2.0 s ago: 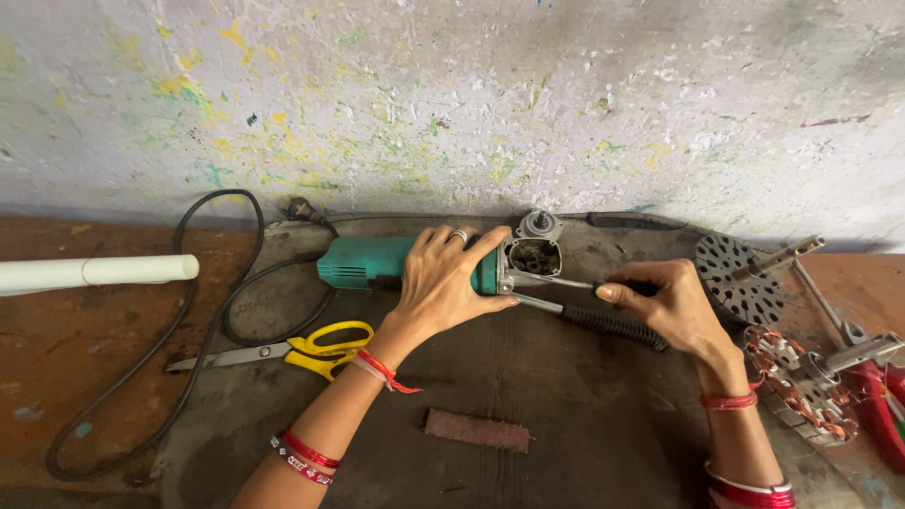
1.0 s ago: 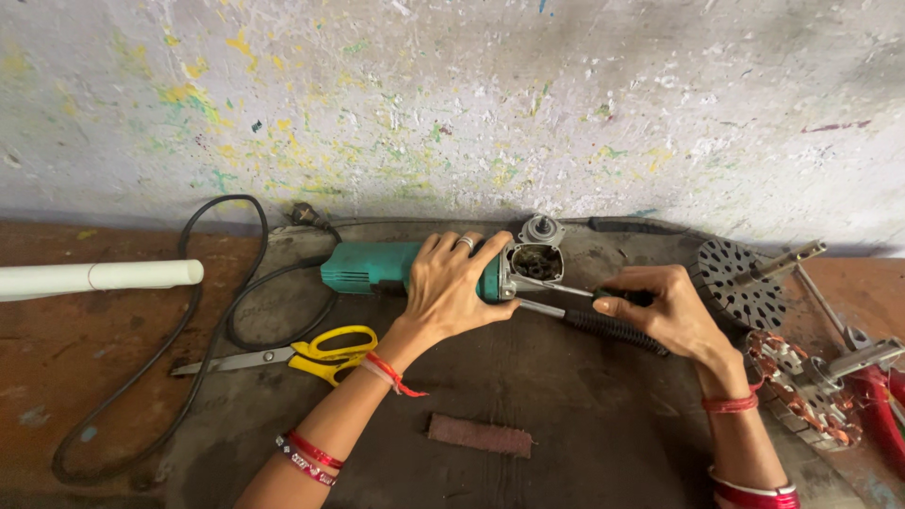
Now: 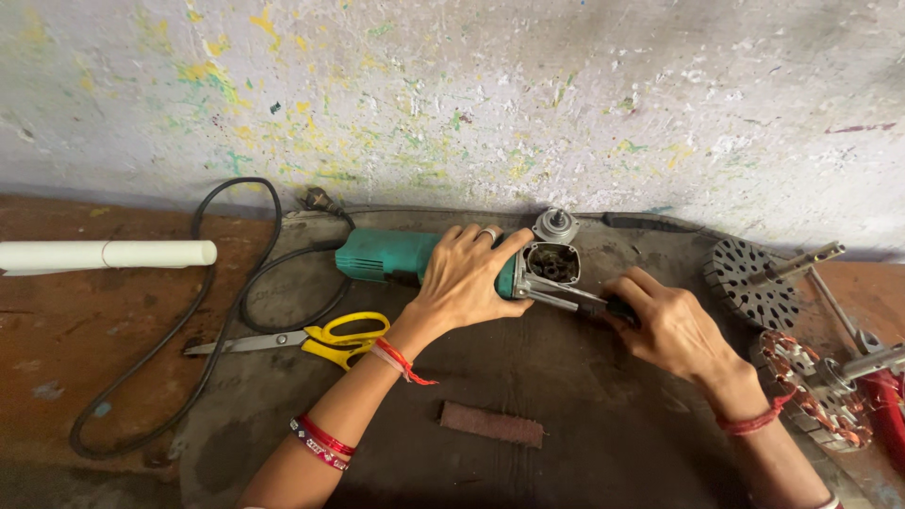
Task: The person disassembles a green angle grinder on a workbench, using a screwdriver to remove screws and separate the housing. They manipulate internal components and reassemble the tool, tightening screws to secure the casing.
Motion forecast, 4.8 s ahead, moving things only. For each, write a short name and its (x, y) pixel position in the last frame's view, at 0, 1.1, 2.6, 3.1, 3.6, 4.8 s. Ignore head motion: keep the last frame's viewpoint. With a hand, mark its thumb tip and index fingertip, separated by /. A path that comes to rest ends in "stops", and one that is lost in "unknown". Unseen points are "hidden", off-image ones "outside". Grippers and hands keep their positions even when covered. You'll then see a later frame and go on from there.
green-handled screwdriver: (611, 304) (624, 279) (616, 277) (620, 281) stops
right hand: (607, 322)/(608, 289) (611, 290)/(604, 268) (608, 282)/(598, 268) (611, 283)/(598, 270) (611, 285)/(596, 272) (610, 284)/(612, 274)

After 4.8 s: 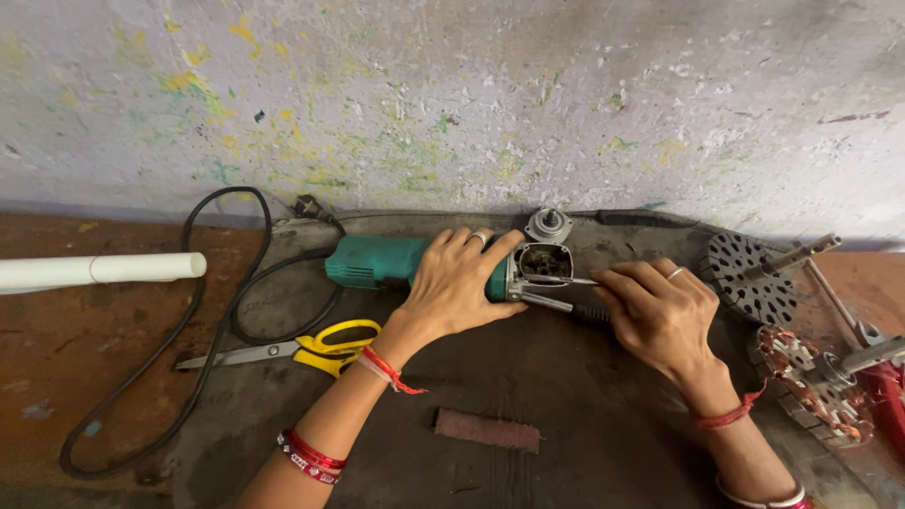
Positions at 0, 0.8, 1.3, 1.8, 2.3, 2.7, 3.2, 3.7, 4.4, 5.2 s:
green-handled screwdriver: (617, 284) (620, 286) (612, 289) (614, 289) (614, 287) (613, 287) (614, 293) (615, 295) (661, 262) (625, 259)
right hand: (600, 286)/(602, 275) (591, 285)/(604, 275) (591, 291)/(596, 276) (592, 293)/(587, 279) (591, 294)/(584, 278) (590, 290)/(581, 276) (574, 297)/(578, 283) (589, 303)/(573, 280) (644, 246)/(644, 238) (594, 281)/(602, 247)

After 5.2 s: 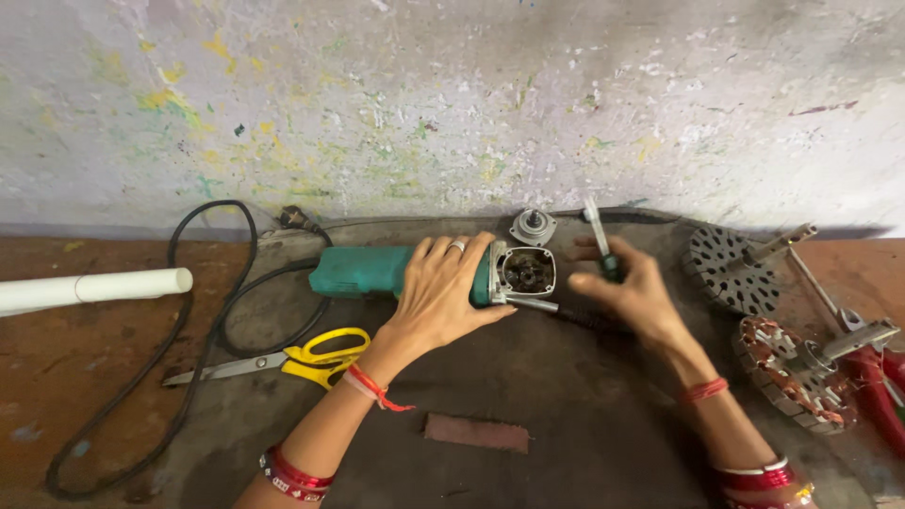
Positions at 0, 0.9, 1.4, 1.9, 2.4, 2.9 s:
green-handled screwdriver: (608, 259) (582, 281) (579, 288) (576, 284) stops
right hand: (578, 281)/(585, 247) (544, 313)/(546, 259) (542, 316)/(550, 256) (546, 310)/(551, 250) (539, 319)/(547, 243) (541, 307)/(549, 252)

